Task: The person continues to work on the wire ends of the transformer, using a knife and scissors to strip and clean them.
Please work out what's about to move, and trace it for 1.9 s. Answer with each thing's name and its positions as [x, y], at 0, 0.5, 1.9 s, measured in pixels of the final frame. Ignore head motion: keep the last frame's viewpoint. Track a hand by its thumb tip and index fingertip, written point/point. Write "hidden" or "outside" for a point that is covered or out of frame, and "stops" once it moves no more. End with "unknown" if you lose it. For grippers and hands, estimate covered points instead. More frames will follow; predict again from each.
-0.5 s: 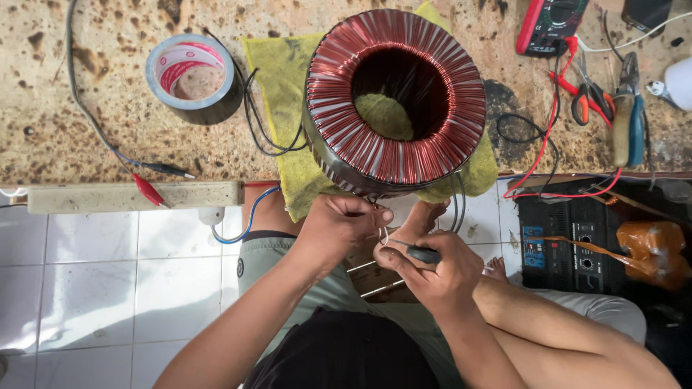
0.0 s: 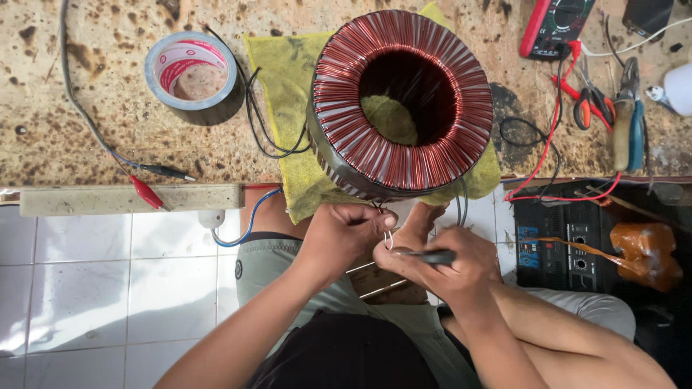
small knife with dark handle: [432, 256] [427, 280] [389, 248]
left hand: [391, 219]/[387, 226] [399, 227]/[392, 219] [396, 222]/[408, 214]
right hand: [410, 240]/[431, 244] [435, 276]/[432, 246] [393, 250]/[396, 236]

